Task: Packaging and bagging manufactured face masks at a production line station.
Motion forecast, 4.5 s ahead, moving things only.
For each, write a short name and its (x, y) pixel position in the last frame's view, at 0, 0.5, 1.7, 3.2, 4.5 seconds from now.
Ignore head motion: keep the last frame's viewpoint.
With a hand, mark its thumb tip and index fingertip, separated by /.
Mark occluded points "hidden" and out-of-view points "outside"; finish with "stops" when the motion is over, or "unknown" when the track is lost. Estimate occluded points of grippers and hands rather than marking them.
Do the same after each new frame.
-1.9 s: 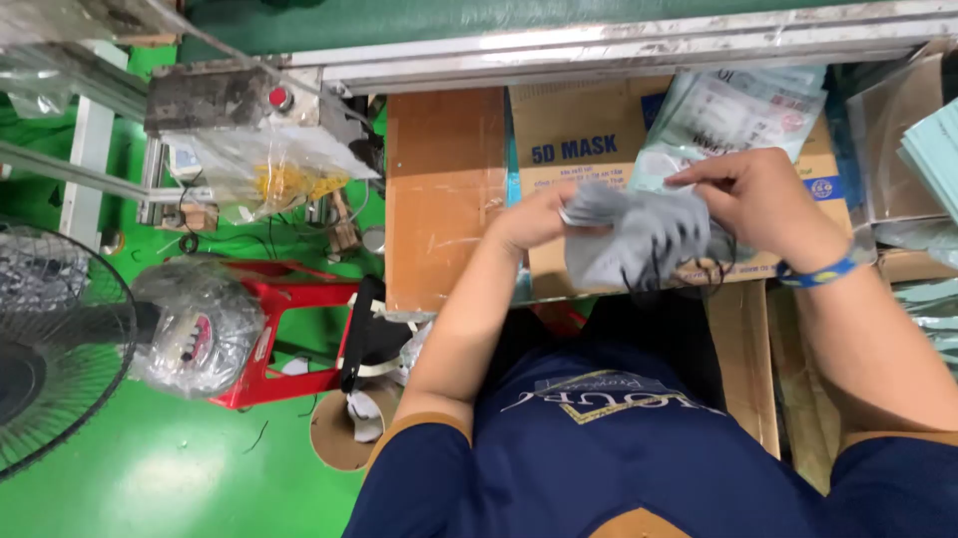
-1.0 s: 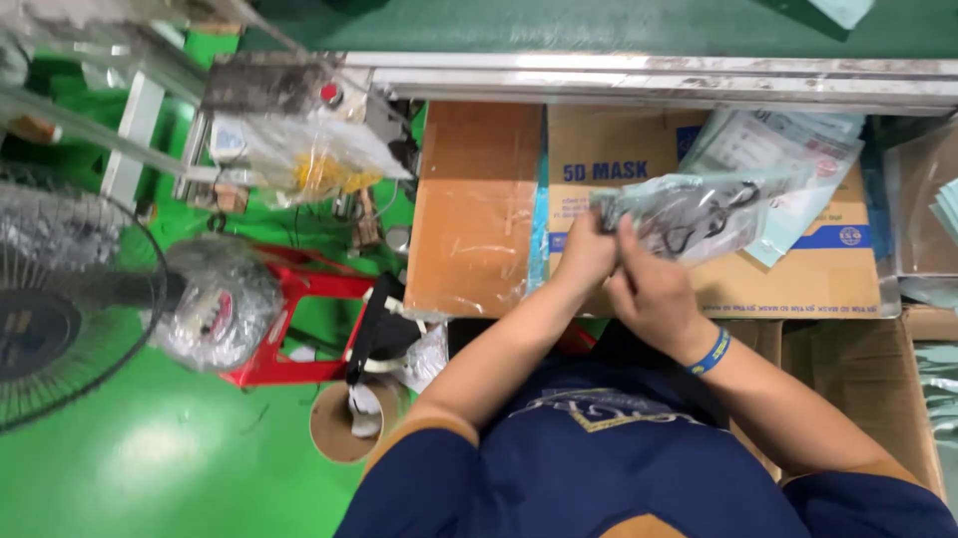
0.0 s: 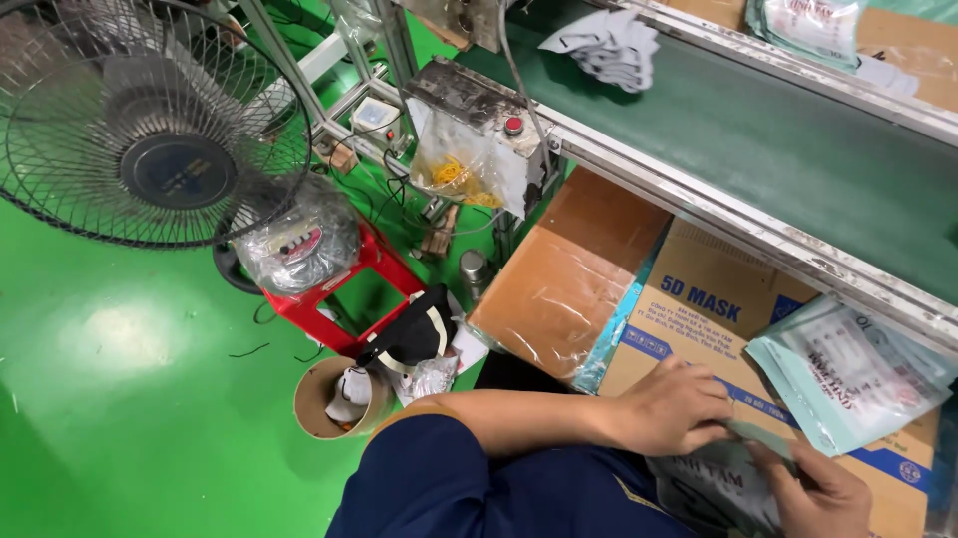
stack of grey face masks: (718, 490) (729, 501) outside stops
mint and clear mask pouch: (726, 478) (745, 494) outside stops
stack of grey face masks: (606, 48) (606, 48) (688, 22) (689, 337) (692, 325)
left hand: (721, 443)/(728, 424) (715, 456)/(712, 435) (649, 103)/(666, 28) (631, 361)/(667, 290) (639, 326)/(656, 321)
right hand: (759, 456)/(765, 442) (814, 480)/(814, 466) (922, 287)/outside (654, 377)/(682, 330) (790, 393)/(802, 373)

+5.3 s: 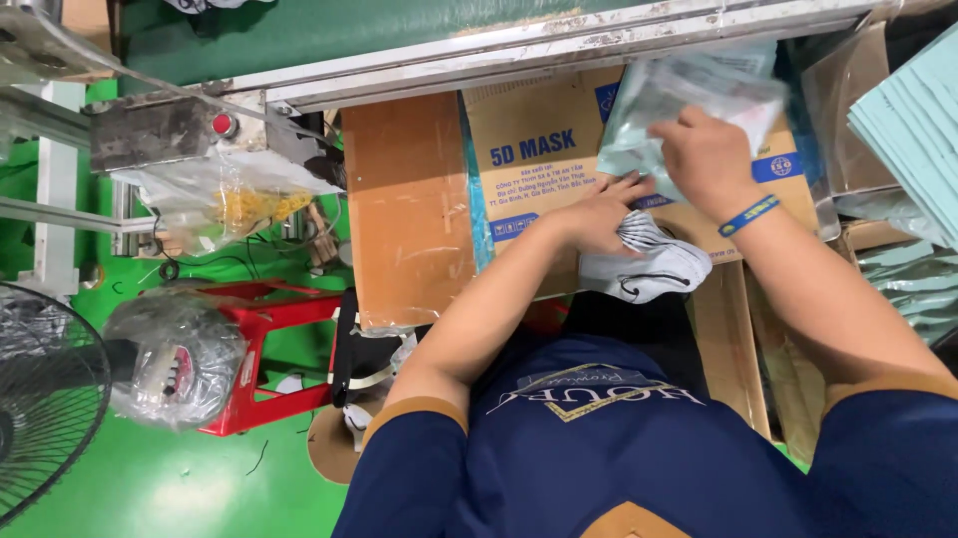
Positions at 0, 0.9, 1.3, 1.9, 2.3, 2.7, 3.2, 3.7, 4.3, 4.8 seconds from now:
stack of grey face masks: (647, 262) (597, 194) (640, 267) (607, 316) (633, 346) (626, 346) (643, 319) outside outside hidden
mint and clear mask pouch: (689, 117) (663, 137) (631, 263) (619, 302) (640, 331) (633, 329) (639, 305) outside outside hidden
stack of grey face masks: hidden outside outside outside outside outside outside outside outside (489, 189)
left hand: (630, 264)/(638, 228) (579, 214)/(583, 188) (599, 260)/(610, 253) (588, 289)/(582, 260) (587, 323)/(576, 312) (559, 335)/(552, 324) (582, 300)/(555, 289) (411, 68)/(370, 10) outside (461, 216)/(382, 114)
right hand: (669, 151)/(655, 135) (606, 211)/(603, 160) (587, 303)/(575, 270) (623, 292)/(620, 281) (689, 312)/(669, 295) (688, 305)/(679, 286) (686, 272)/(664, 260) (713, 65)/(728, 32) (522, 103)/(516, 66) (530, 225)/(526, 192)

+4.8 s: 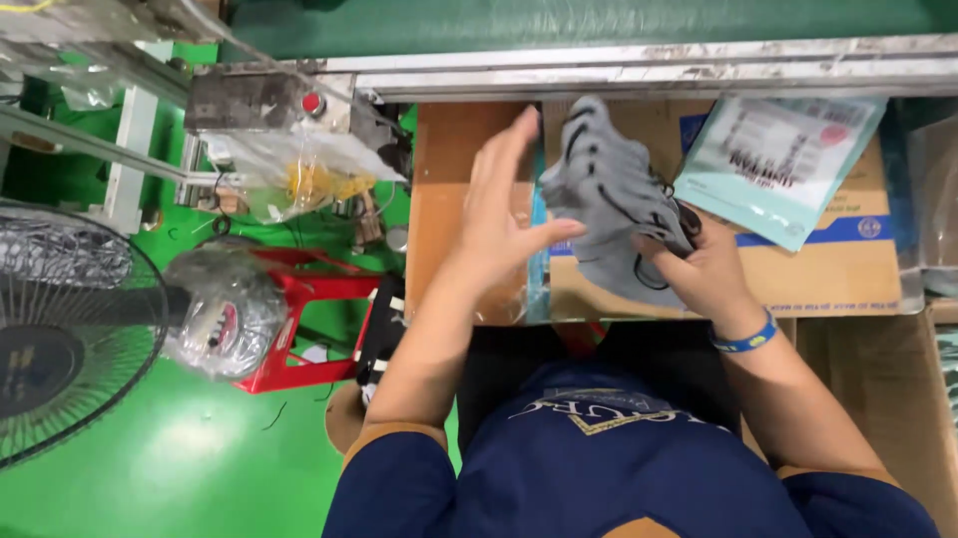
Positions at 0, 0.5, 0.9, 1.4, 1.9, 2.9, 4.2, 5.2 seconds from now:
stack of grey face masks: (617, 202) (607, 246) (613, 252) (627, 276) (507, 271) (716, 277) (693, 222) (686, 337)
mint and clear mask pouch: (778, 164) (778, 164) (778, 164) (778, 164) (791, 139) (777, 160) (769, 230) (683, 322)
left hand: (582, 224)/(531, 111) (594, 283)/(585, 197) (593, 289)/(589, 220) (597, 273)/(607, 226) (542, 222)/(559, 189) (693, 277)/(713, 248) (657, 243)/(672, 226) (660, 325)/(660, 299)
right hand: (637, 244)/(638, 209) (610, 296)/(618, 214) (622, 309)/(625, 228) (642, 276)/(628, 235) (761, 211)/(768, 186) (762, 183)/(738, 183) (667, 256)/(679, 207) (707, 302)/(700, 272)

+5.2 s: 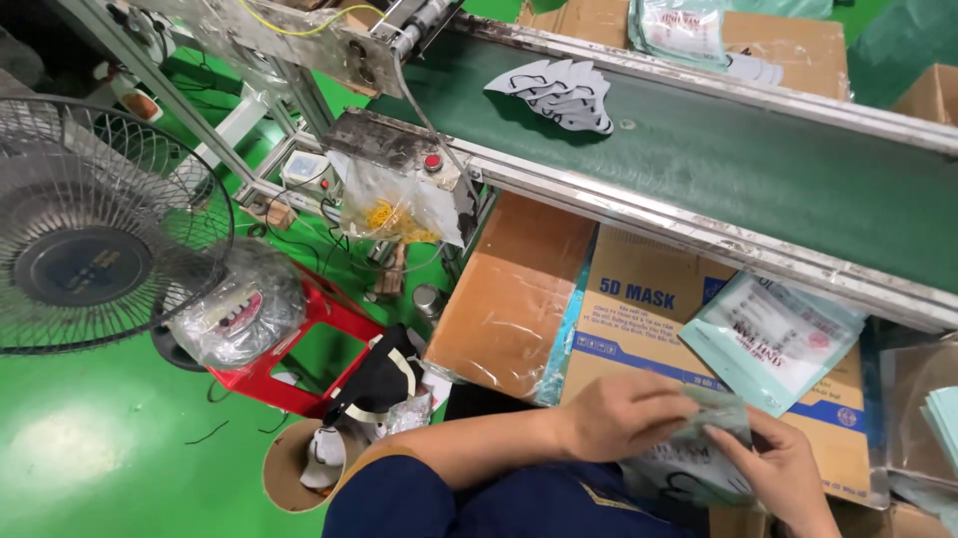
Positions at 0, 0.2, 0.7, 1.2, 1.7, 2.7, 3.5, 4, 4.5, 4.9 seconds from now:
stack of grey face masks: (689, 463) (674, 465) (685, 467) (687, 383) (910, 245) (910, 245) (910, 245) (910, 245) hidden hidden
mint and clear mask pouch: (689, 448) (678, 452) (690, 451) (693, 365) (911, 240) (911, 240) (911, 240) (911, 240) hidden hidden
stack of grey face masks: (557, 93) (557, 93) (557, 93) (557, 93) (580, 77) (676, 321) (628, 359) (628, 389) (622, 379) (681, 407)
left hand: (680, 431)/(685, 408) (670, 420)/(674, 389) (683, 428)/(682, 409) (675, 351)/(670, 336) (566, 123)/(584, 60) (634, 336)/(615, 235) (613, 377)/(628, 315) (604, 378)/(619, 346) (601, 376)/(619, 343) (669, 402)/(704, 356)
right hand: (712, 437)/(711, 408) (708, 427)/(701, 414) (724, 445)/(718, 425) (734, 375)/(737, 344) (867, 287)/(916, 259) (679, 380)/(731, 326) (627, 382)/(637, 341) (637, 376)/(646, 357) (703, 389)/(707, 361) (724, 383)/(738, 367)

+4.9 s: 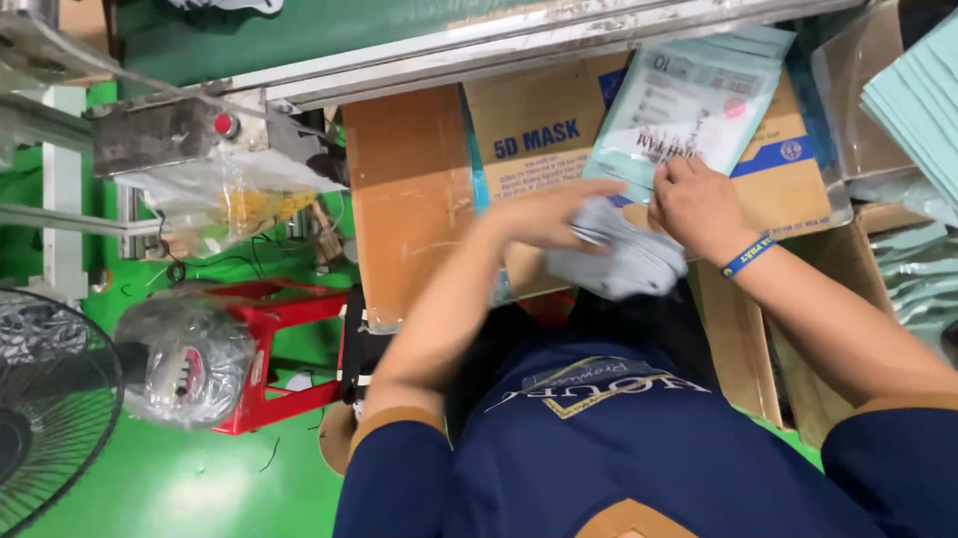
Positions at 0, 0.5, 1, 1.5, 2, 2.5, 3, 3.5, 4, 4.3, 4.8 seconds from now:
stack of grey face masks: (621, 251) (647, 250) (609, 193) (622, 271) (618, 300) (623, 311) outside outside outside hidden hidden
mint and clear mask pouch: (689, 117) (706, 113) (688, 169) (599, 277) (603, 289) (609, 303) outside outside outside hidden hidden
stack of grey face masks: (232, 4) (232, 4) hidden hidden hidden hidden outside outside (546, 136) (543, 173) (528, 206)
left hand: (604, 258)/(622, 188) (626, 260)/(632, 203) (573, 201)/(576, 183) (606, 269)/(619, 251) (587, 282)/(567, 237) (577, 284)/(564, 277) outside outside (527, 160)/(489, 89) (549, 236)/(543, 160) (540, 246)/(518, 183)
right hand: (655, 201)/(661, 178) (675, 153)/(653, 144) (607, 214)/(605, 159) (598, 279)/(591, 219) (634, 274)/(619, 263) (661, 271)/(640, 227) (773, 10)/(766, 4) (575, 87)/(569, 50) (574, 191)/(573, 159) (565, 211)/(573, 161) (549, 256)/(545, 183)

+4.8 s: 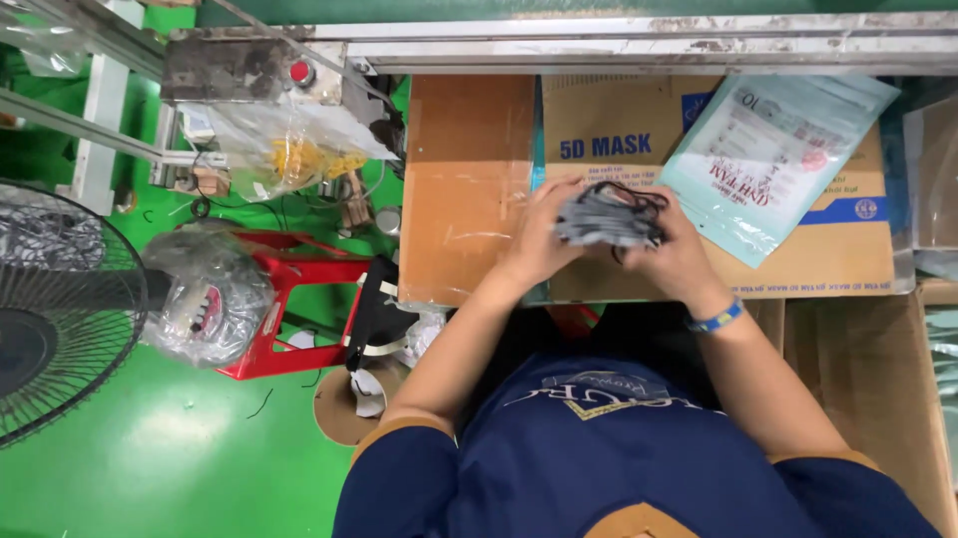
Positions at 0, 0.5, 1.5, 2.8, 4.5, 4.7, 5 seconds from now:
stack of grey face masks: (609, 218) (618, 255) (598, 208) (669, 200) hidden outside outside
mint and clear mask pouch: (771, 161) (771, 161) (782, 144) (748, 188) hidden outside outside
left hand: (601, 259)/(592, 191) (603, 265)/(602, 207) (570, 203)/(573, 178) (639, 202)/(645, 184) (630, 118)/(594, 50) (868, 269)/(858, 200) (922, 341)/(946, 265)
right hand: (610, 270)/(621, 196) (622, 276)/(618, 222) (730, 222)/(734, 199) (646, 241)/(650, 184) unknown

